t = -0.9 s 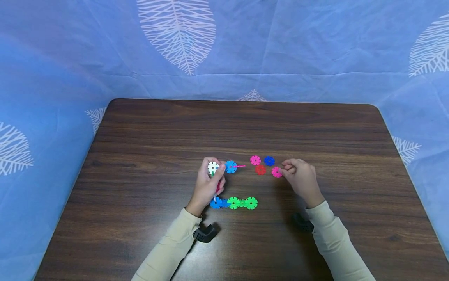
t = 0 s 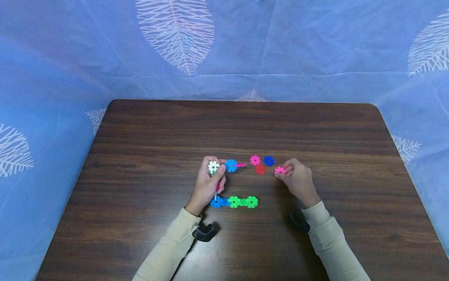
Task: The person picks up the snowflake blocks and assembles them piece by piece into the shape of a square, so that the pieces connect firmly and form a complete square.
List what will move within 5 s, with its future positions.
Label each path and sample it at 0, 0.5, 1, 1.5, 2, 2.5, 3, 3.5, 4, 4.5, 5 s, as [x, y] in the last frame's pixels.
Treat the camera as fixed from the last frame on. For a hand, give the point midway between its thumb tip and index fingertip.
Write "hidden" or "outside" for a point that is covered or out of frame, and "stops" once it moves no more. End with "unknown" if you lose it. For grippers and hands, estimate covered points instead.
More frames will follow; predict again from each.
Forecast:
multicolored snowflake block assembly: [226, 189] [226, 188] [227, 190] [227, 191] [227, 191] [227, 191] [228, 192] [227, 188] [229, 186] [232, 182] [235, 180]
pink snowflake block: [241, 165] [241, 165] [243, 167] [244, 168] [244, 169] [243, 170] [244, 170] [241, 167] [241, 164] [240, 162] [234, 157]
pink snowflake block: [280, 171] [279, 170] [266, 168] [257, 167] [253, 169] [253, 170] [252, 169] [250, 166] [249, 162] [248, 160] [241, 151]
right hand: [286, 172] [287, 168] [273, 166] [265, 166] [261, 167] [261, 168] [259, 168] [261, 166] [250, 197] [253, 189] [264, 178]

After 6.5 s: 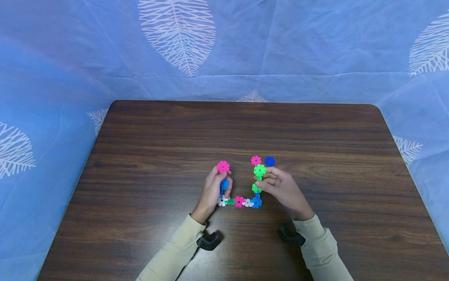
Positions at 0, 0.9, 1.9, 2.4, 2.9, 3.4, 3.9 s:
dark blue snowflake block: [269, 162] [269, 162] [273, 161] [283, 156] [272, 156] [247, 168] [234, 169]
right hand: [263, 178] [282, 163] [281, 161] [290, 154] [281, 153] [254, 165] [242, 166]

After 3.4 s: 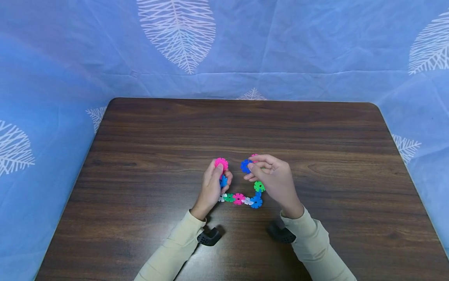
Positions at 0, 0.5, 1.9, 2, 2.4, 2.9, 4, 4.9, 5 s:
dark blue snowflake block: [247, 166] [234, 167] [231, 168] [231, 167] [227, 168] [228, 170] [230, 169] stops
red snowflake block: hidden hidden hidden hidden [259, 167] [259, 167] [272, 164] [260, 163] [256, 165]
right hand: [254, 163] [241, 164] [239, 163] [243, 160] [278, 151] [273, 165] [278, 164] [267, 166] [263, 168]

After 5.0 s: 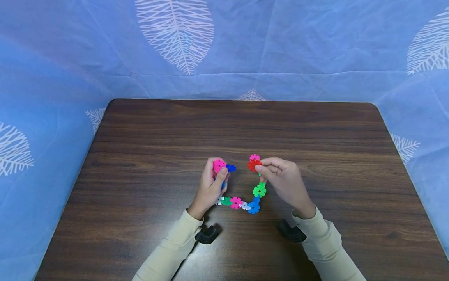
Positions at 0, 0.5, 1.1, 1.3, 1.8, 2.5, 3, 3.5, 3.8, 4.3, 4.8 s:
red snowflake block: [255, 165] [244, 170] [241, 170] [242, 171] [241, 172] [237, 170] [236, 168] [236, 168] [235, 167] stops
pink snowflake block: [255, 158] [255, 158] [255, 158] [255, 158] [255, 158] [255, 158] [255, 158] [254, 158] [255, 158] [266, 157] [274, 156]
right hand: [262, 169] [251, 173] [248, 174] [248, 174] [247, 175] [269, 158] [276, 158] [261, 160] [262, 159] [273, 154] [282, 154]

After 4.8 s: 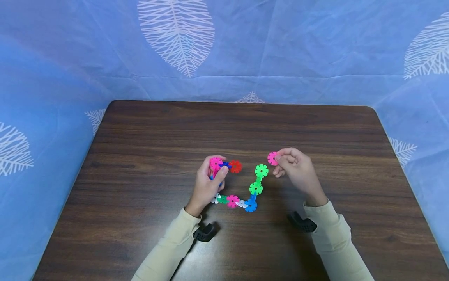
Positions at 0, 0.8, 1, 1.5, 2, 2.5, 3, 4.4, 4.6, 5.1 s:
pink snowflake block: [274, 158] [259, 165] [254, 166] [247, 169] [246, 169] stops
right hand: [281, 156] [267, 168] [262, 166] [254, 167] [251, 166] [249, 168] [251, 162] [264, 168] stops

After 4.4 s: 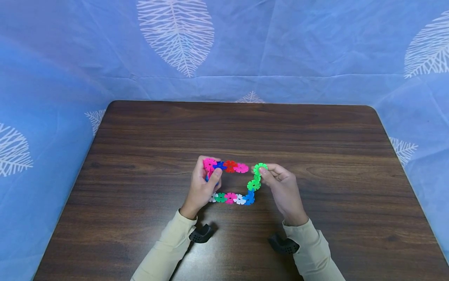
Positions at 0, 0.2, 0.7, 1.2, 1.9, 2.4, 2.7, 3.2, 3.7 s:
pink snowflake block: [209, 173] [209, 173] [211, 173] [211, 174] [214, 173] [217, 173] [218, 172] [220, 173] [222, 173]
pink snowflake block: [210, 165] [210, 165] [211, 165] [212, 166] [215, 165] [216, 162] [217, 161] [219, 162] [222, 164]
dark blue snowflake block: [220, 165] [220, 166] [221, 166] [222, 167] [224, 166] [225, 163] [227, 162] [228, 162] [230, 164]
left hand: [225, 165] [225, 166] [227, 166] [228, 167] [229, 166] [225, 159] [228, 156] [228, 163] [228, 167]

